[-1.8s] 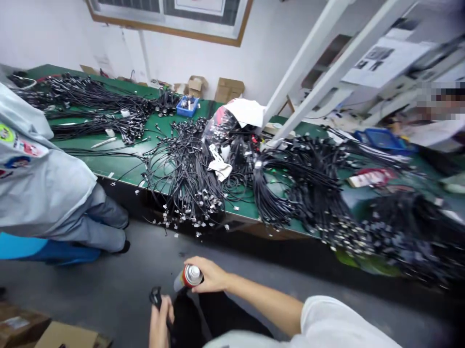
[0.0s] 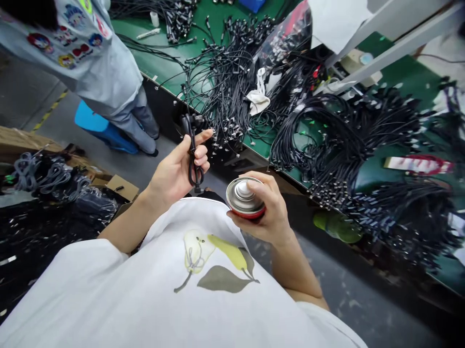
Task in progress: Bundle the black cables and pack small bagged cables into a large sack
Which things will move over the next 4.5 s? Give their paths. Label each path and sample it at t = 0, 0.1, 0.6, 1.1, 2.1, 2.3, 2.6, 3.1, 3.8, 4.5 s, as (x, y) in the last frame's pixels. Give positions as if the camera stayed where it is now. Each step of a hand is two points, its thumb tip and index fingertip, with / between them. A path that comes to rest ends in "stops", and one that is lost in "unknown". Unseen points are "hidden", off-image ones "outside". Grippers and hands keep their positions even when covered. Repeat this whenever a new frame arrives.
aerosol spray can: (246, 198) (237, 201) (214, 200) (198, 201) (193, 197) (194, 196) (194, 195) (194, 195) (188, 186) (185, 184)
coiled black USB cable: (192, 153) (183, 150) (136, 153) (106, 182) (137, 168) (139, 167) (142, 166) (146, 164) (144, 151) (146, 146)
left hand: (192, 131)/(207, 134) (178, 130)/(199, 130) (118, 130)/(144, 159) (94, 166)/(126, 194) (108, 174)/(145, 177) (114, 172)/(150, 177) (118, 169)/(154, 174) (123, 170)/(155, 172) (129, 149)/(156, 161) (128, 143)/(157, 157)
right hand: (231, 211)/(246, 182) (224, 213)/(234, 185) (208, 211)/(200, 185) (194, 213)/(176, 192) (189, 208)/(175, 186) (189, 208)/(176, 185) (190, 208)/(177, 185) (189, 207)/(178, 184) (186, 197)/(175, 177) (181, 195)/(173, 174)

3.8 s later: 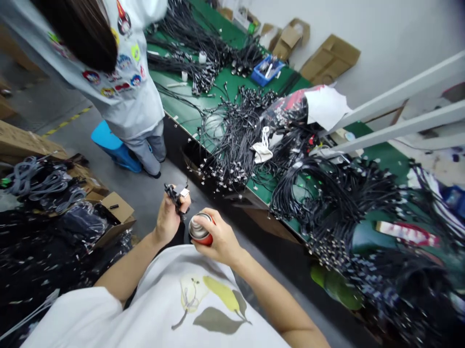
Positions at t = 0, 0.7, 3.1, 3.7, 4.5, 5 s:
coiled black USB cable: (176, 198) (180, 195) (188, 227) (185, 219) (193, 190) (240, 180)
white wiping cloth: (262, 152) (262, 152) (262, 152) (262, 152) (264, 149) (246, 187)
left hand: (166, 197)/(183, 206) (170, 194)/(185, 204) (186, 221)/(189, 228) (188, 218)/(187, 222) (193, 187)/(193, 188) (249, 181)/(239, 176)

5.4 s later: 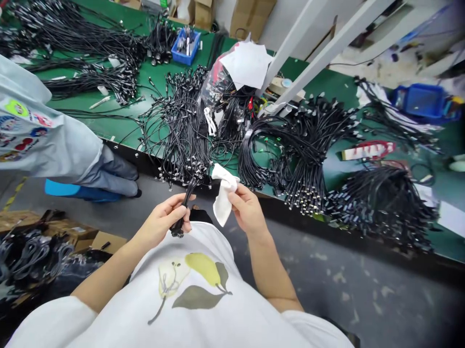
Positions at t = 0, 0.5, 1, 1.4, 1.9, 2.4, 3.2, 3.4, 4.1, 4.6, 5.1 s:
coiled black USB cable: (183, 210) (178, 212) (185, 201) (183, 206) (174, 213) (170, 220) (161, 235) (165, 231) (185, 239) (188, 234) (189, 234)
white wiping cloth: (224, 193) (194, 183) (184, 183) (182, 184) (177, 182) (187, 191) (226, 195) (224, 199) (208, 225) (228, 207) (207, 212)
left hand: (188, 207)/(193, 198) (182, 215)/(188, 202) (186, 209)/(185, 205) (184, 215)/(185, 206) (182, 217)/(181, 221) (181, 211)/(186, 212) (186, 211)/(198, 222) (188, 213)/(199, 222) (187, 239)/(185, 248) (186, 233)/(194, 226) (186, 225)/(193, 214)
right hand: (226, 193)/(222, 187) (195, 189)/(191, 192) (187, 187)/(189, 186) (184, 195)/(186, 192) (184, 202)/(184, 198) (187, 203)/(189, 203) (240, 194)/(235, 191) (230, 204)/(226, 204) (199, 229)/(195, 228) (231, 202)/(225, 202) (204, 217)/(203, 221)

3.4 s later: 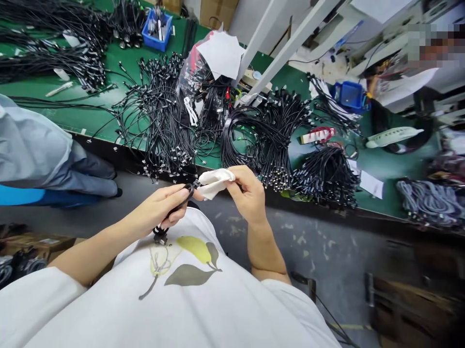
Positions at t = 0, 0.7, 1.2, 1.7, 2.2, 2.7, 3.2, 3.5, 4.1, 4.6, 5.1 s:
coiled black USB cable: (171, 211) (189, 216) (191, 212) (192, 211) (193, 210) (174, 218) (168, 216) (168, 215) (174, 212) (198, 209) (235, 203)
white wiping cloth: (214, 183) (204, 209) (220, 191) (203, 198) (212, 189) (207, 201) (200, 212) (191, 208) (206, 188) (237, 173) (248, 182)
left hand: (192, 190)/(200, 199) (192, 214)/(190, 224) (191, 210)/(195, 205) (188, 204)/(192, 194) (193, 208)/(196, 209) (197, 196)/(204, 211) (190, 200)/(194, 207) (190, 201)/(190, 207) (196, 195)/(192, 207) (212, 195)/(209, 208) (235, 202)/(227, 210)
right hand: (226, 180)/(221, 181) (205, 201)/(199, 203) (225, 179)/(220, 180) (204, 195)/(203, 198) (221, 178)/(222, 177) (211, 190)/(210, 186) (203, 191)/(199, 191) (199, 197)/(194, 187) (214, 176)/(208, 178) (253, 163)/(239, 171) (244, 191)/(239, 190)

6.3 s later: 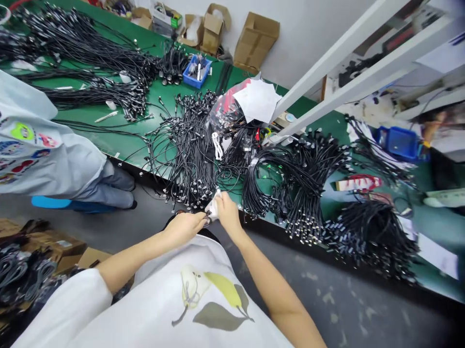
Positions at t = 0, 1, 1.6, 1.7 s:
coiled black USB cable: (204, 220) (294, 297) outside outside
white wiping cloth: (213, 206) (291, 190) hidden hidden
left hand: (204, 220)/(202, 225) (298, 300)/(280, 298) outside outside
right hand: (217, 197)/(216, 202) (326, 296)/(300, 283) outside outside

